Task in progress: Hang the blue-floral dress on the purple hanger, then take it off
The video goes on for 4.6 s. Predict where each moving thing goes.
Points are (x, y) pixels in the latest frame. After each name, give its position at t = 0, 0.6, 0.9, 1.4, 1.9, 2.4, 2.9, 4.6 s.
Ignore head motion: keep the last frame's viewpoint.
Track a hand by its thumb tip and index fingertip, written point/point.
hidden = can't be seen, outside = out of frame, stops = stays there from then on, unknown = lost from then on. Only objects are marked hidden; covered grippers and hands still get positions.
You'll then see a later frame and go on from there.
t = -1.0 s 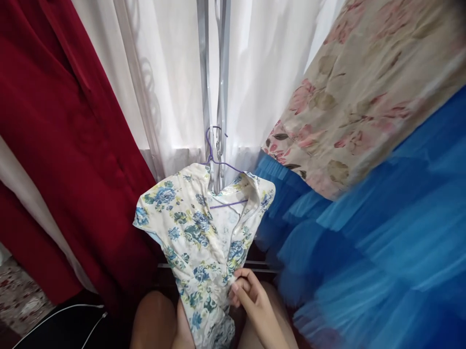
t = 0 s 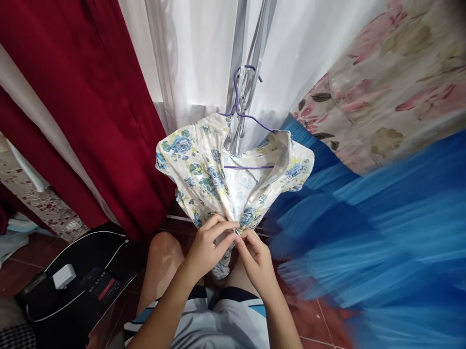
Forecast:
blue-floral white dress: (226, 194) (231, 193) (243, 196) (240, 197) (232, 193) (237, 189) (235, 202) (244, 277)
left hand: (234, 235)/(242, 227) (236, 231)/(239, 232) (232, 177)/(231, 184) (248, 124)/(244, 128) (226, 148)/(241, 143) (222, 116)/(229, 108) (174, 152)/(172, 150) (245, 244)/(245, 230)
right hand: (237, 239)/(238, 248) (237, 237)/(236, 244) (238, 240)/(239, 250) (256, 224)/(253, 229) (231, 144)/(232, 153) (238, 154)/(242, 162) (251, 199)/(261, 209) (254, 242)/(251, 235)

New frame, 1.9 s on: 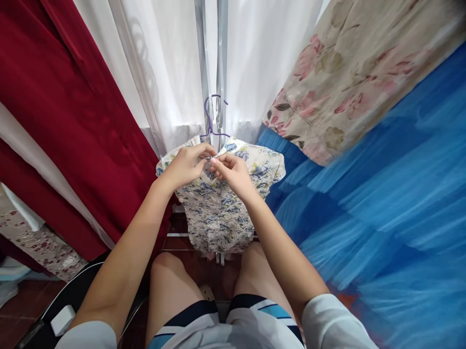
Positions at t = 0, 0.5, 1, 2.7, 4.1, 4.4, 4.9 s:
blue-floral white dress: (218, 199) (223, 195) (226, 207) (240, 272) (239, 226) (218, 210) (218, 197)
left hand: (207, 161)/(219, 156) (200, 137)/(203, 131) (166, 171)/(163, 169) (237, 242)/(237, 230) (200, 232)/(199, 240) (177, 215)/(186, 212) (155, 186)/(164, 185)
right hand: (210, 158)/(214, 165) (219, 165)/(225, 171) (238, 202)/(249, 209) (245, 239)/(243, 234) (275, 151)/(265, 148) (232, 145)/(231, 141) (234, 145)/(235, 145)

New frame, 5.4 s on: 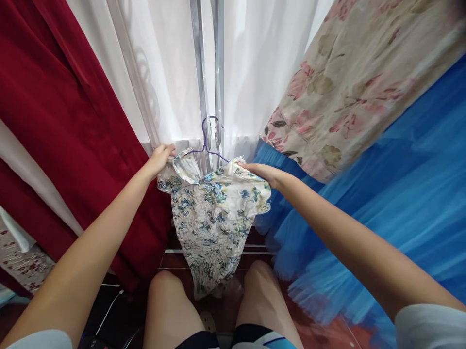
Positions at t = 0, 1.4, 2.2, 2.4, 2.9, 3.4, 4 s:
blue-floral white dress: (213, 218) (157, 238) (205, 227) (204, 221) (207, 225) (204, 227) (221, 224)
purple wire hanger: (210, 158) (208, 179) (217, 162) (223, 154) (218, 153) (216, 155) (226, 160)
right hand: (239, 164)/(237, 173) (221, 226)/(229, 174) (242, 196)/(241, 150) (247, 186)/(249, 145) (241, 185)/(243, 144) (241, 189)/(240, 143) (236, 256)/(235, 259)

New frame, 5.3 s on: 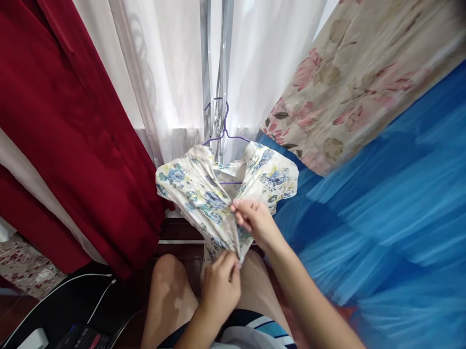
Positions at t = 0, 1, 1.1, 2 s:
blue-floral white dress: (222, 204) (229, 201) (229, 197) (237, 253)
left hand: (233, 264)/(237, 270) (210, 137)/(212, 146) (180, 133)/(184, 139) (250, 201)/(253, 203)
right hand: (235, 200)/(232, 214) (231, 174)/(235, 185) (231, 183)/(235, 195) (240, 243)/(235, 229)

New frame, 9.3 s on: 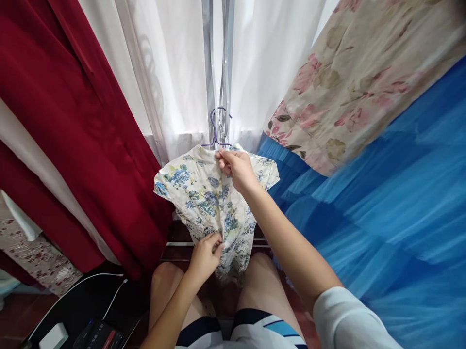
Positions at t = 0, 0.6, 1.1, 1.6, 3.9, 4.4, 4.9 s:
blue-floral white dress: (217, 206) (213, 199) (232, 220) (236, 244) (214, 216) (193, 224) (216, 200)
purple wire hanger: (217, 143) (217, 143) (217, 143) (217, 143) hidden (237, 169) (232, 145)
left hand: (221, 244)/(223, 244) (183, 145)/(186, 149) (199, 192)/(198, 197) (241, 202)/(246, 205) unknown
right hand: (218, 148)/(219, 160) (218, 177)/(222, 186) (246, 204)/(250, 213) (250, 207)/(241, 226) (235, 204)/(217, 190) (238, 204)/(254, 158) (253, 170)/(247, 128)

